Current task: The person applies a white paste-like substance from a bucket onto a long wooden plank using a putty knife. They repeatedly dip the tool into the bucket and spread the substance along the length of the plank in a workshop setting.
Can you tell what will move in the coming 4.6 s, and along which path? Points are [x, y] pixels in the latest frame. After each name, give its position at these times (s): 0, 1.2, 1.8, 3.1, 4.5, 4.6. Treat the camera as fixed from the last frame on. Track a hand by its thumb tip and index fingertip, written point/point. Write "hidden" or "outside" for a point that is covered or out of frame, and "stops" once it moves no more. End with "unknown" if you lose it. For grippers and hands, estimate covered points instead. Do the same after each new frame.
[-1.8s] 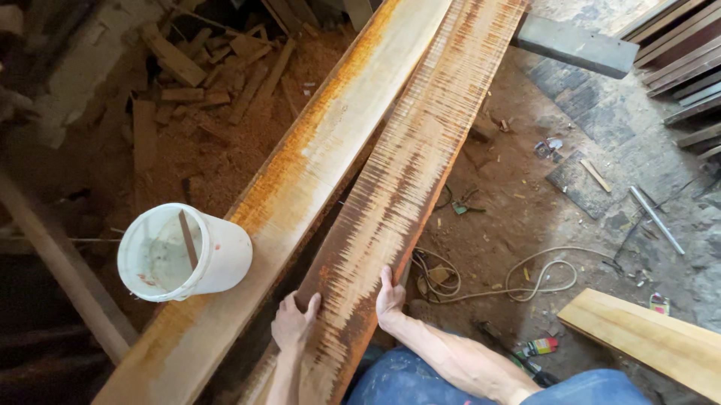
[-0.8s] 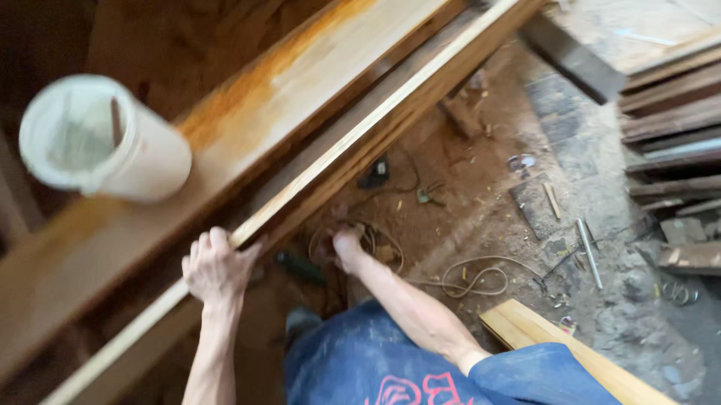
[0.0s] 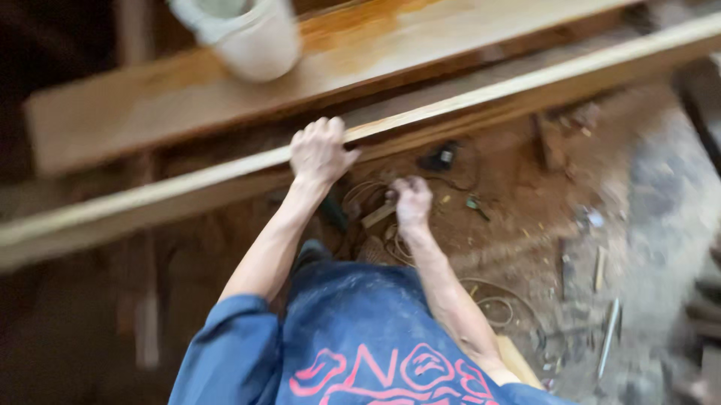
long wooden plank with dark saw marks: [360, 144] [313, 180] [320, 134] [332, 128] [377, 129] [362, 129]
left hand: [358, 152]/[336, 135] [318, 170]/[322, 163] [331, 134]/[311, 110] [336, 126]/[324, 112] [366, 146]/[338, 125] [369, 138]/[339, 116]
right hand: [398, 184]/[400, 184] [337, 28]/outside [429, 90]/[438, 77] [425, 212]/[431, 204] [463, 118]/[449, 116] [473, 124]/[448, 128]

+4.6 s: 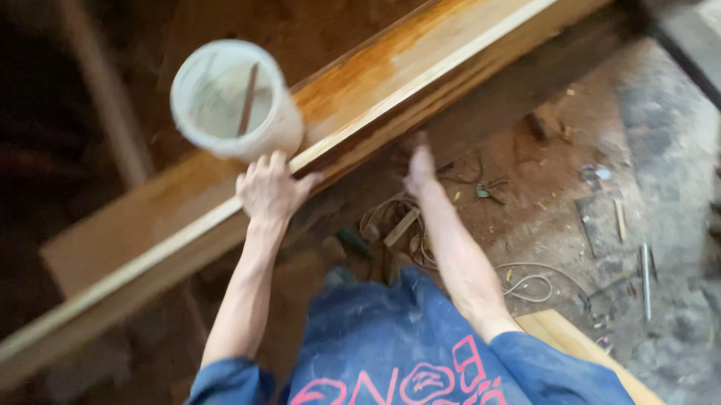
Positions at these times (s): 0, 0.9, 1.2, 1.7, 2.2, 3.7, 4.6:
long wooden plank with dark saw marks: [321, 166] [283, 202] [283, 202] [283, 202] [283, 202] [283, 202] [566, 17]
narrow putty knife with brown handle: [248, 100] [228, 114] [233, 107] [234, 104] [255, 59] outside outside
left hand: [320, 179]/[285, 168] [204, 131]/[166, 116] [208, 131]/[177, 117] [209, 127]/[176, 112] [195, 117]/[160, 106] outside outside
right hand: [422, 133]/[403, 141] [241, 98]/[233, 91] [256, 98]/[257, 96] [254, 94]/[256, 96] [294, 84]/[288, 80] outside outside

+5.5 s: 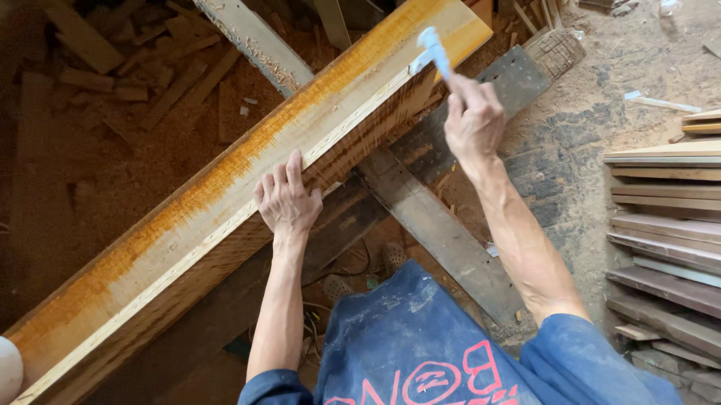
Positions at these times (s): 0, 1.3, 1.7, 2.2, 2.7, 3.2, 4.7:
long wooden plank with dark saw marks: [220, 256] [224, 261] [221, 259] [222, 266] [225, 270] [237, 256] [236, 258]
narrow putty knife with brown handle: [444, 68] [419, 85] [426, 85] [400, 124] [395, 104] [385, 128] [366, 167]
left hand: [314, 188]/[295, 152] [312, 191]/[294, 155] [310, 192]/[295, 157] [311, 192]/[292, 158] [310, 195]/[291, 164] [304, 196]/[289, 176] [305, 200]/[285, 172]
right hand: [456, 91]/[457, 78] [447, 111]/[438, 100] [456, 111]/[449, 101] [423, 141]/[415, 129] [417, 136]/[411, 121] [406, 151]/[401, 136] [394, 181]/[382, 171]

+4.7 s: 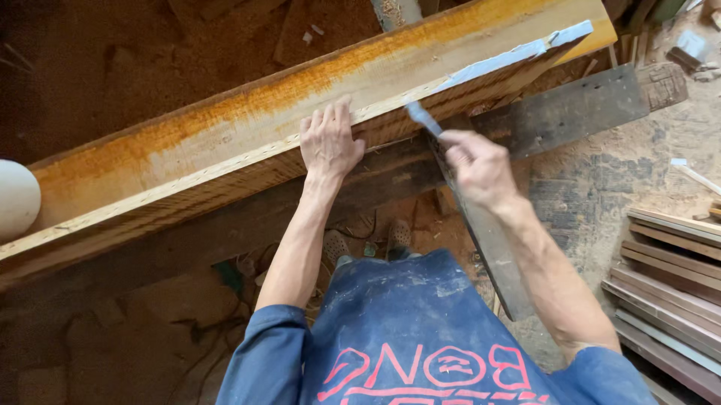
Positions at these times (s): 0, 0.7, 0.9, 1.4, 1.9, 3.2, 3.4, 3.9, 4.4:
long wooden plank with dark saw marks: [265, 169] [269, 166] [273, 166] [273, 172] [275, 167] [280, 168] [295, 179] [303, 190] [302, 181]
narrow putty knife with brown handle: [431, 125] [512, 81] [558, 58] [547, 75] [487, 90] [570, 79] [505, 106] [504, 119] [500, 102]
left hand: [351, 137]/[346, 99] [357, 132]/[354, 105] [357, 135]/[355, 105] [358, 133]/[351, 109] [355, 135]/[351, 112] [357, 129]/[352, 106] [361, 141]/[357, 117] [370, 159]/[358, 134] [385, 147]/[378, 122]
right hand: [454, 150]/[446, 135] [536, 105]/[531, 90] [559, 100]/[563, 82] [556, 98]/[560, 86] [496, 125]/[494, 109] [565, 124]/[572, 109] [532, 126]/[533, 108] [541, 132]/[535, 117] [519, 131]/[516, 109]

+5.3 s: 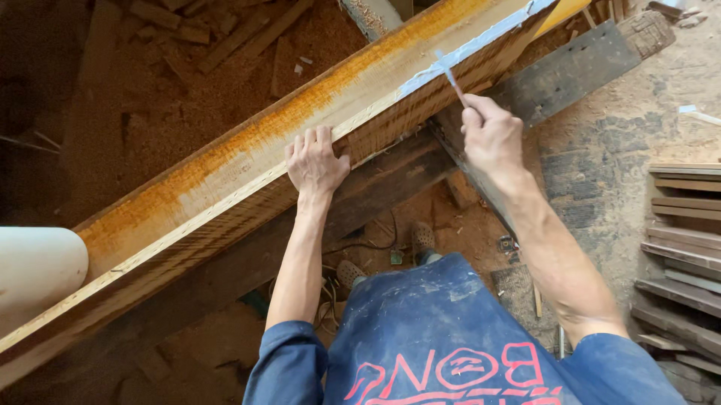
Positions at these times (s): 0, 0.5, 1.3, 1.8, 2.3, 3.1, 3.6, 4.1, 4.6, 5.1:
long wooden plank with dark saw marks: [254, 208] [280, 194] [270, 198] [266, 195] [273, 201] [238, 177] [240, 242] stops
narrow putty knife with brown handle: [454, 82] [419, 94] [403, 126] [409, 116] [394, 114] [258, 190] outside [70, 184] [37, 213] [105, 204]
left hand: [342, 148]/[326, 132] [332, 148]/[323, 128] [320, 159]/[312, 137] [321, 159]/[307, 139] [313, 172]/[296, 146] [239, 199]/[197, 189] [16, 267]/outside [43, 278]/[15, 273] [62, 271]/[27, 263] [96, 278]/[69, 269]
right hand: [467, 108]/[465, 95] [448, 109]/[441, 97] [419, 154]/[417, 133] [415, 139]/[409, 128] [417, 132]/[405, 119] [292, 201]/[280, 192] [30, 231]/[31, 226] [68, 216]/[75, 212] [52, 204]/[54, 201] [147, 234]/[139, 214]

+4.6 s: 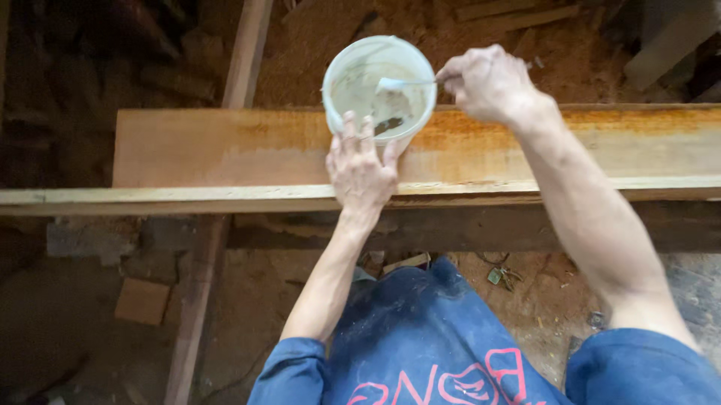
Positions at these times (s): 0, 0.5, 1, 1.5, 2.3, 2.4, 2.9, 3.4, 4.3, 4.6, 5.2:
long wooden plank with dark saw marks: [366, 198] [366, 198] [424, 161] [427, 171] [456, 182] [457, 183] [473, 189] [511, 201] [497, 175] [485, 179] [468, 178]
narrow putty knife with brown handle: [419, 83] [544, 116] outside outside [696, 195] outside [685, 183] [619, 205] outside [672, 182] outside
left hand: [394, 144]/[365, 119] [451, 170]/[439, 150] [592, 197]/[606, 175] [570, 192]/[602, 160] [558, 194]/[598, 161] [559, 195]/[598, 163] [566, 200]/[587, 167] [544, 174]/[547, 165] [490, 145]/[482, 132] stops
right hand: [450, 84]/[440, 81] [550, 162]/[557, 141] outside outside outside outside [691, 210]/[693, 194] [637, 229]/[636, 212] outside [689, 214]/[689, 200] outside

